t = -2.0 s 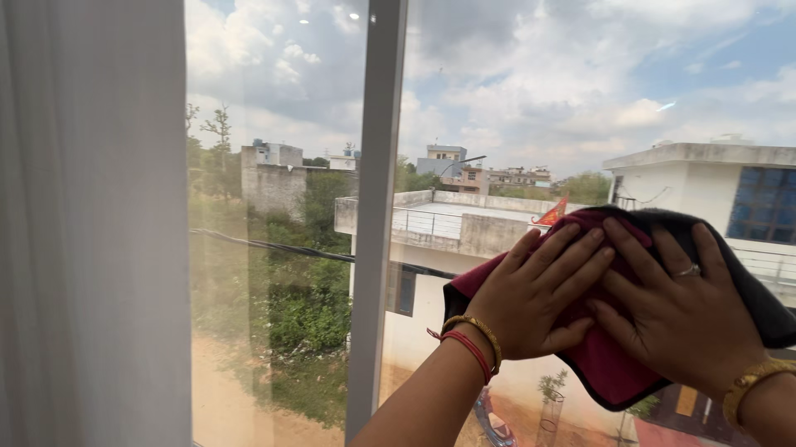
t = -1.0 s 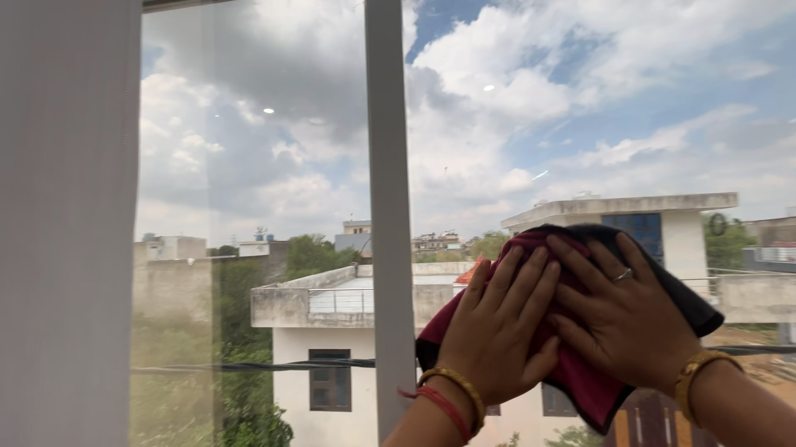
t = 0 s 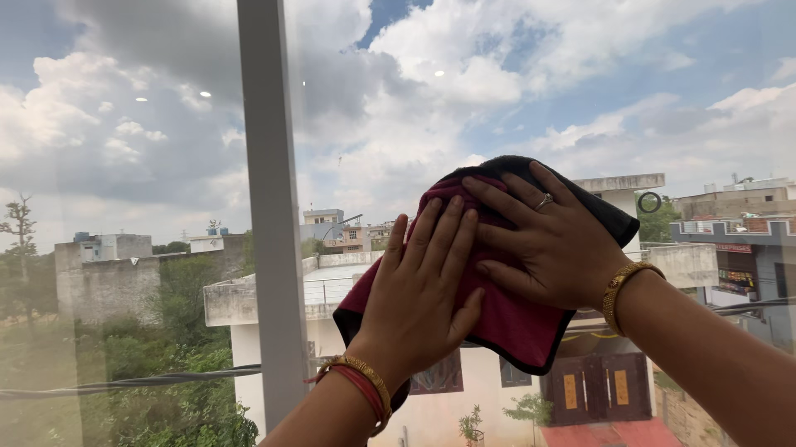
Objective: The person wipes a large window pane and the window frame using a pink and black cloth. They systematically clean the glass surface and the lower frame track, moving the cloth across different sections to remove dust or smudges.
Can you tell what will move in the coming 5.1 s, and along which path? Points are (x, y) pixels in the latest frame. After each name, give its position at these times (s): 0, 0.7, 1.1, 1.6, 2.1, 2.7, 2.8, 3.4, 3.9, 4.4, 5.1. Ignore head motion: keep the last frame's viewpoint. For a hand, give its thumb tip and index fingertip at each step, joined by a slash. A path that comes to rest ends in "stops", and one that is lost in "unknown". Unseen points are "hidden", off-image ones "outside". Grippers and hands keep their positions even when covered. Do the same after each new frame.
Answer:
pink and black cloth: (495, 267) (534, 240) (521, 207) (486, 174) (480, 187) (509, 142) (504, 119) (491, 181) (478, 108) (486, 169) (491, 95)
left hand: (480, 289)/(466, 211) (518, 268)/(522, 184) (509, 227)/(515, 145) (471, 188)/(467, 109) (457, 199)/(456, 130) (399, 138)/(356, 60) (403, 141)/(353, 70) (414, 125)/(391, 56) (430, 120)/(394, 63) (435, 124)/(396, 65) (435, 125)/(395, 67)
right hand: (483, 268)/(464, 223) (529, 246)/(511, 193) (518, 209)/(501, 151) (480, 172)/(467, 123) (472, 185)/(457, 140) (450, 122)/(462, 66) (433, 105)/(449, 43) (421, 168)/(427, 110) (404, 91)/(407, 39) (412, 159)/(415, 97) (425, 76)/(435, 19)

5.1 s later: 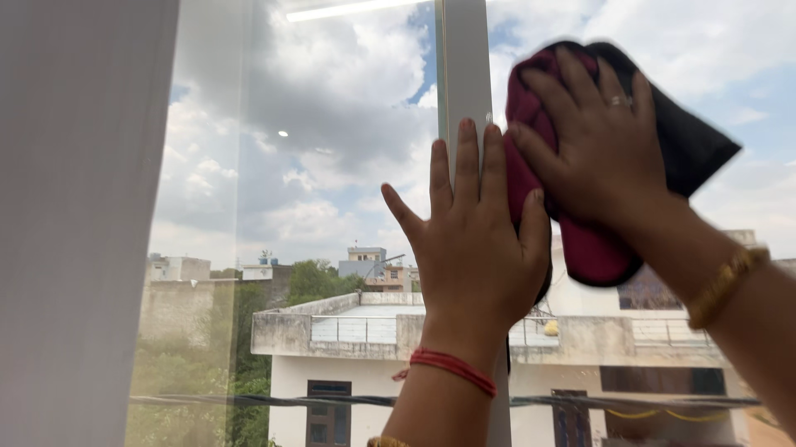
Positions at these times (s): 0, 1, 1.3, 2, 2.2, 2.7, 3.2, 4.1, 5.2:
pink and black cloth: (603, 161) (602, 164) (636, 177) (603, 132) (591, 161) (732, 126) (767, 174) (722, 190) outside
left hand: (534, 199)/(488, 129) (509, 225)/(493, 140) (503, 224)/(492, 139) (508, 221)/(497, 139) (504, 221)/(498, 143) (509, 226)/(502, 146) (515, 233)/(508, 152) (676, 270)/(678, 176) (728, 251)/(779, 169)
right hand: (518, 137)/(533, 75) (516, 144)/(530, 79) (557, 165)/(553, 95) (516, 108)/(543, 43) (503, 144)/(505, 80) (666, 91)/(685, 24) (707, 122)/(758, 65) (635, 181)/(623, 117) (749, 175)/(787, 104)

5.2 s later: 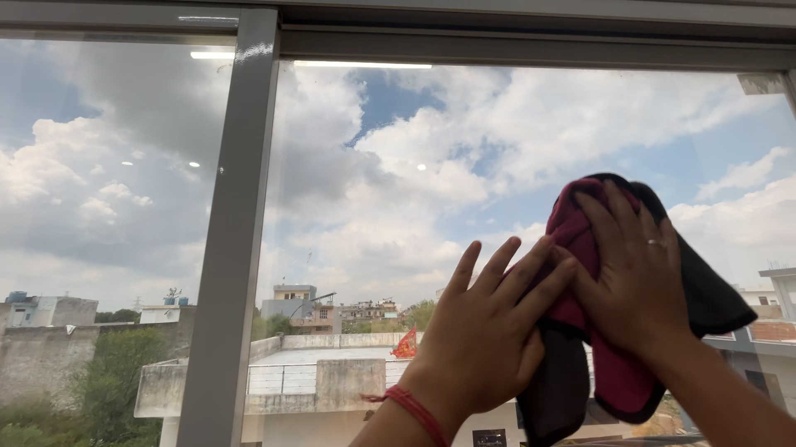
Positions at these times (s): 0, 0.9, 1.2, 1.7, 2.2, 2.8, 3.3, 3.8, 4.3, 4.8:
pink and black cloth: (622, 298) (514, 225) (557, 175) (650, 203) (680, 277) (588, 284) (485, 229) (533, 143) (649, 136) (692, 184)
left hand: (538, 331)/(568, 258) (482, 300)/(437, 230) (526, 237)/(480, 171) (613, 257)/(579, 189) (621, 319)/(600, 247) (534, 356)/(498, 284) (480, 336)/(415, 260) (522, 226)/(462, 153) (574, 192)/(550, 115) (591, 217)/(594, 149)
right hand: (561, 256)/(586, 196) (439, 210)/(439, 147) (477, 156)/(483, 89) (579, 164)/(596, 106) (614, 230)/(654, 181) (509, 253)/(540, 189) (415, 233)/(401, 165) (462, 129)/(457, 65) (573, 99)/(584, 45) (629, 136)/(653, 85)

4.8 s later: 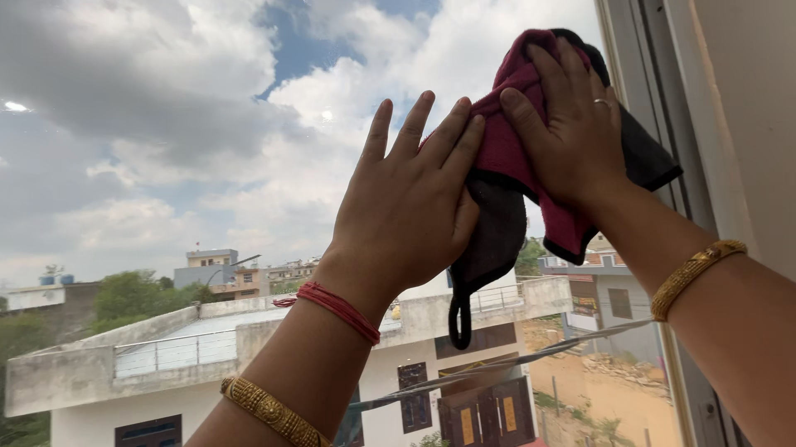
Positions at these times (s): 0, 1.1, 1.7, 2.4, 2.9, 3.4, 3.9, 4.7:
pink and black cloth: (560, 155) (567, 174) (608, 135) (562, 100) (655, 128) (666, 178) (664, 90) (691, 124)
left hand: (467, 189)/(473, 116) (552, 202)/(534, 108) (513, 208)/(505, 126) (520, 188)/(483, 108) (530, 147)/(494, 68) (558, 211)/(551, 139) (563, 190)/(557, 121) (601, 221)/(577, 146)
right hand: (508, 104)/(534, 50) (497, 139)/(505, 77) (570, 85)/(595, 38) (509, 49)/outside (606, 92)/(637, 33) (599, 135)/(637, 81) (603, 51)/(633, 4) (621, 81)/(656, 29)

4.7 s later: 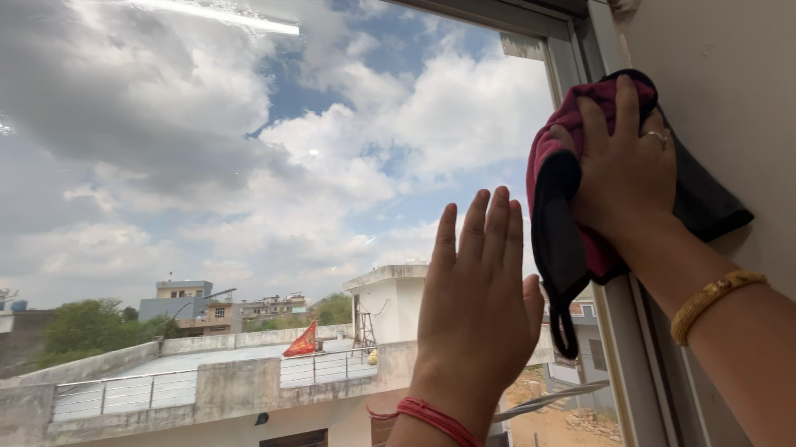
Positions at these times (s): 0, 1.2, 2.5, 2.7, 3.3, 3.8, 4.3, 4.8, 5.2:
pink and black cloth: (622, 184) (610, 166) (628, 241) (624, 209) (627, 233) (617, 189) (635, 280) (620, 206) (624, 260)
left hand: (535, 276)/(511, 200) (536, 274)/(510, 200) (522, 276)/(503, 201) (525, 278)/(504, 202) (526, 277)/(506, 204) (525, 278)/(504, 205) (526, 275)/(505, 203) (552, 281)/(507, 207) (542, 281)/(500, 201)
right hand: (557, 140)/(587, 96) (553, 163)/(591, 90) (556, 193)/(582, 140) (549, 163)/(577, 116) (557, 187)/(584, 142) (552, 150)/(578, 106) (563, 234)/(592, 186) (552, 160)/(581, 122) (553, 213)/(578, 165)

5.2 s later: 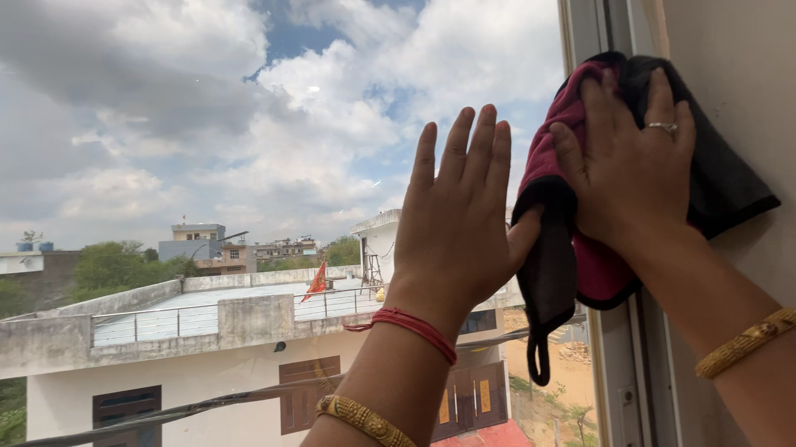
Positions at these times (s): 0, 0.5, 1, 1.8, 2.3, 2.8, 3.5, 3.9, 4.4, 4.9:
pink and black cloth: (632, 186) (612, 153) (631, 259) (648, 210) (676, 321) (699, 397) (687, 290) (695, 348) (707, 417) (670, 299)
left hand: (538, 208)/(497, 120) (522, 211)/(493, 132) (541, 296)/(517, 211) (606, 342)/(542, 251) (592, 367)/(564, 280) (614, 426)/(588, 343) outside/(594, 361) outside/(617, 403) outside outside/(609, 363)
right hand: (558, 135)/(592, 79) (541, 112)/(574, 52) (557, 217)/(591, 155) (569, 163)/(602, 108) (593, 268)/(631, 211) (617, 353)/(651, 299) (609, 235)/(642, 179) (613, 287)/(645, 231) (618, 360)/(651, 301) (587, 268)/(616, 207)

